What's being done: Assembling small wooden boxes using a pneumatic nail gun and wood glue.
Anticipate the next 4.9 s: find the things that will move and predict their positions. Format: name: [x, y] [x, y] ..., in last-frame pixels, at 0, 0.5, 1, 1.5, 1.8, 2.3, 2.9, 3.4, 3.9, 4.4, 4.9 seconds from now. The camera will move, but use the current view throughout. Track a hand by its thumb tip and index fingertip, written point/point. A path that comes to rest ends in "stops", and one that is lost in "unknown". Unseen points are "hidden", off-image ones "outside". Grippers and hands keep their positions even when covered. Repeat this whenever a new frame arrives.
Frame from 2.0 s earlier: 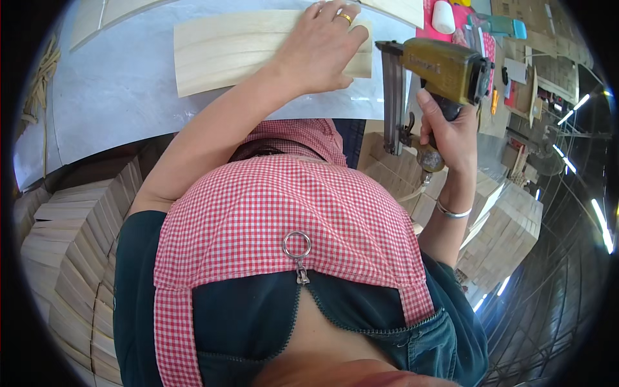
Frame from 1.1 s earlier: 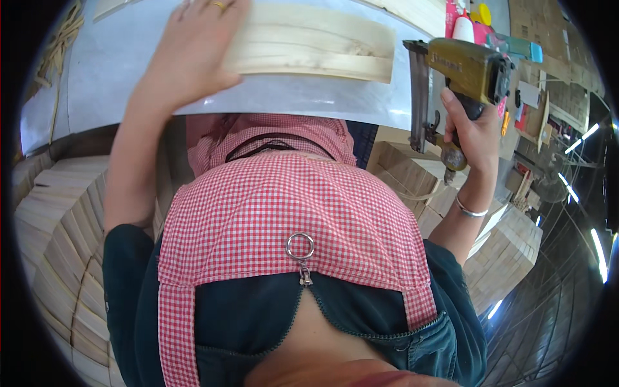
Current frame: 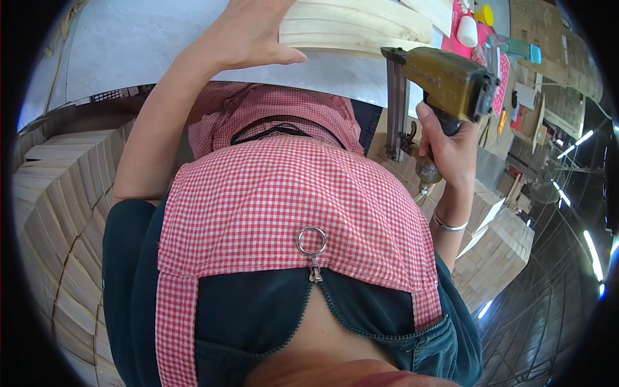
assembled wooden box: [343, 25] [369, 10] [366, 9] [343, 11] [338, 22] [338, 22] [361, 26] [353, 32] [343, 16] outside hidden
pneumatic nail gun: [441, 95] [443, 86] [427, 77] [383, 40] [376, 13] outside [458, 28] [456, 26] [494, 77] [455, 92] hidden
left hand: [286, 63]/[302, 5] [307, 51]/outside [317, 56]/outside [314, 55]/outside [313, 45]/outside [304, 49]/outside [339, 48]/[352, 12] [335, 51]/[351, 20] [319, 40]/outside [185, 47]/[163, 24] [187, 58]/[184, 29]
right hand: [416, 109]/[421, 112] [404, 105]/[410, 101] [394, 108]/[402, 91] [376, 77]/[385, 62] [381, 52]/[391, 46] [381, 16]/[393, 23] [440, 46]/[448, 61] [434, 46]/[441, 62] [480, 77]/[478, 83] [448, 103]/[461, 100] [375, 44]/[386, 30]

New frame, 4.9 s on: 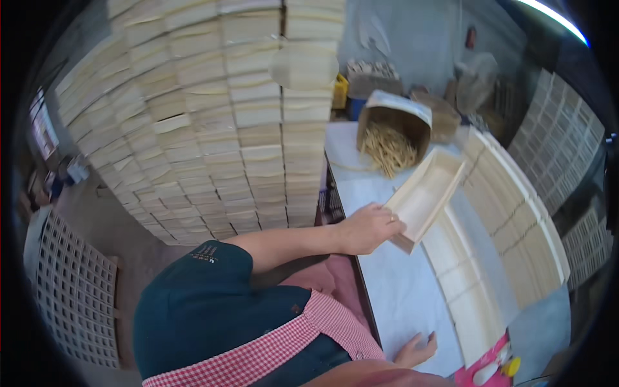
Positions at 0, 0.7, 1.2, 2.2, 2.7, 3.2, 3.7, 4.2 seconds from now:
assembled wooden box: [426, 196] outside outside outside hidden hidden hidden hidden
left hand: [387, 236]/[396, 231] outside outside outside [59, 131]/[56, 107] unknown
right hand: [423, 339]/[436, 337] [416, 319]/[425, 316] [417, 320]/[427, 318] [416, 321]/[424, 318] [413, 327]/[425, 323] [456, 327]/[469, 318] [457, 331]/[465, 328] [467, 336]/[473, 333]

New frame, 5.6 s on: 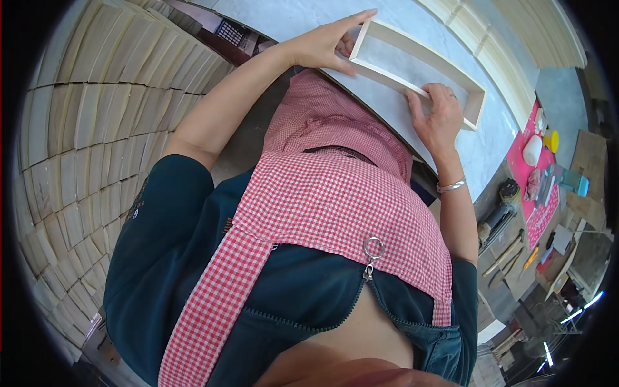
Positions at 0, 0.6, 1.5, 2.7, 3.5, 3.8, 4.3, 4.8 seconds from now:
foldable grooved wooden frame strip: [418, 74] [417, 76] [421, 81] [417, 98] [425, 91] [419, 90] [411, 89] [422, 87]
tan rubber band: hidden hidden hidden outside [392, 47] [400, 84] [409, 110] [441, 65]
left hand: [350, 70]/[369, 29] [333, 65]/[371, 33] [352, 81]/[381, 40] [357, 91]/[390, 40] [358, 80]/[375, 31] [350, 80]/[374, 31] [342, 79]/[365, 30] [379, 39]/[351, 60]
right hand: [409, 92]/[422, 92] [348, 61]/[360, 57] [364, 82]/[352, 61] outside [355, 83]/[360, 82] [404, 130]/[405, 124] [472, 138]/[477, 115] [498, 114]/[489, 115]

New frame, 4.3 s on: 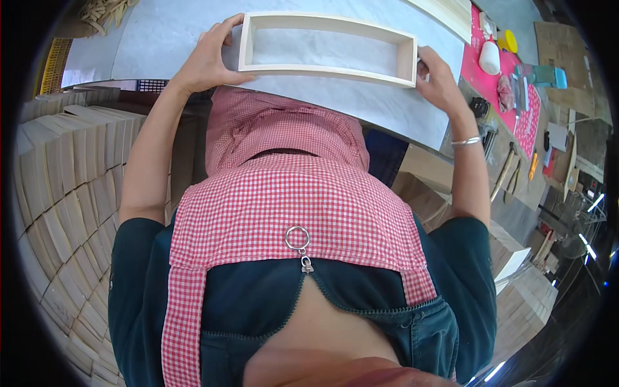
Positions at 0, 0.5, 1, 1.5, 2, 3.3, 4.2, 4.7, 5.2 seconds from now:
foldable grooved wooden frame strip: [329, 48] [339, 41] [340, 33] [331, 40] [337, 34] [335, 33] [338, 32] [335, 33] [329, 32]
tan rubber band: [329, 73] [341, 11] [337, 58] hidden hidden hidden hidden hidden hidden
white glue bottle with red nozzle: [489, 57] [489, 57] [489, 57] [487, 54] [529, 66] [336, 5] [399, 30] [398, 28] [393, 24]
left hand: [248, 76]/[247, 17] [258, 20]/[246, 53] [253, 29]/[255, 25] [241, 45]/[241, 33] [266, 47]/[255, 21] [277, 47]/[265, 23] [266, 55]/[260, 29] [263, 53]/[255, 28] [272, 50]/[260, 24]
right hand: [414, 71]/[409, 44] [433, 33]/[424, 38] [422, 42]/[415, 54] [484, 49]/[498, 64] [528, 66]/[527, 73] [328, 10]/outside [405, 32]/[427, 28] [405, 28]/[420, 26] [403, 18]/[414, 22]

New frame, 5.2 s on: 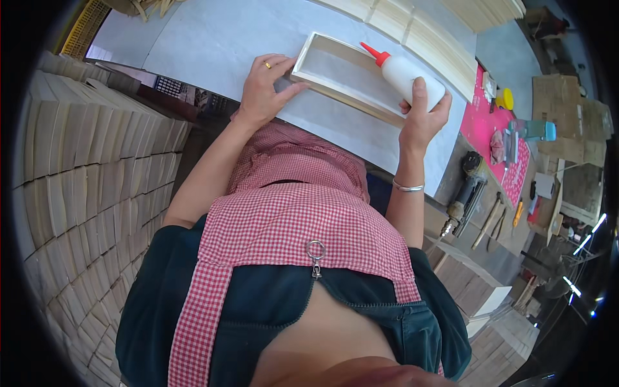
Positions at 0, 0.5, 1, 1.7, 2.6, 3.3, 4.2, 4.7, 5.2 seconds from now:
white glue bottle with red nozzle: [411, 81] [420, 90] [444, 113] [456, 122] [462, 163] [357, 94] [448, 163] [462, 171] [496, 104]
right hand: [422, 79]/[429, 82] [423, 87]/[440, 89] [451, 110]/[463, 116] [462, 120]/[473, 126] [467, 159]/[477, 164] [361, 93]/[384, 84] [453, 160]/[465, 162] [471, 169]/[476, 172] [490, 102]/[496, 114]

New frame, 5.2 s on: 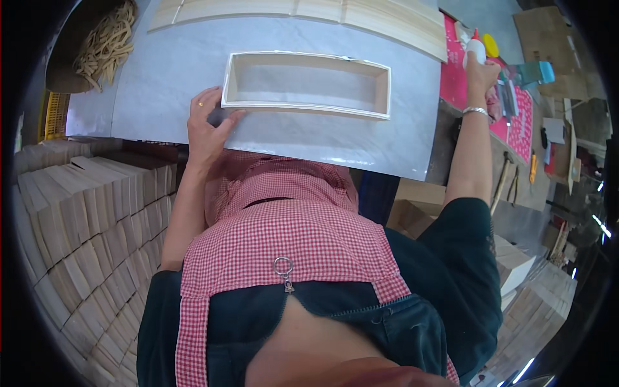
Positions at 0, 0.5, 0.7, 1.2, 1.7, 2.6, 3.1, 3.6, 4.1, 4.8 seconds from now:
foldable grooved wooden frame strip: [308, 85] [308, 85] [308, 85] [308, 85] [308, 85] [308, 85] [301, 104] [289, 108] [303, 107] [301, 107]
white glue bottle with red nozzle: [475, 52] [462, 57] stops
thin rectangular wooden panel: hidden hidden [501, 312] [491, 304] [559, 211] [259, 86] [278, 88] [286, 84] [305, 77] [307, 81]
left hand: [237, 114]/[225, 90] [218, 114]/[207, 96] [225, 107]/[214, 89] [241, 113]/[227, 91] [240, 110]/[229, 85] [201, 104]/[197, 89] [234, 106]/[225, 96] [229, 106]/[221, 98] [224, 107]/[216, 98] [213, 112]/[206, 104]
right hand: [468, 52]/[479, 63] [477, 110]/[475, 118] [520, 191]/[516, 201] [504, 288]/[497, 301] [537, 208]/[555, 211] [351, 94]/[349, 37] [359, 102]/[354, 52] [355, 100]/[347, 56] [388, 91]/[396, 69] [385, 120]/[385, 116]

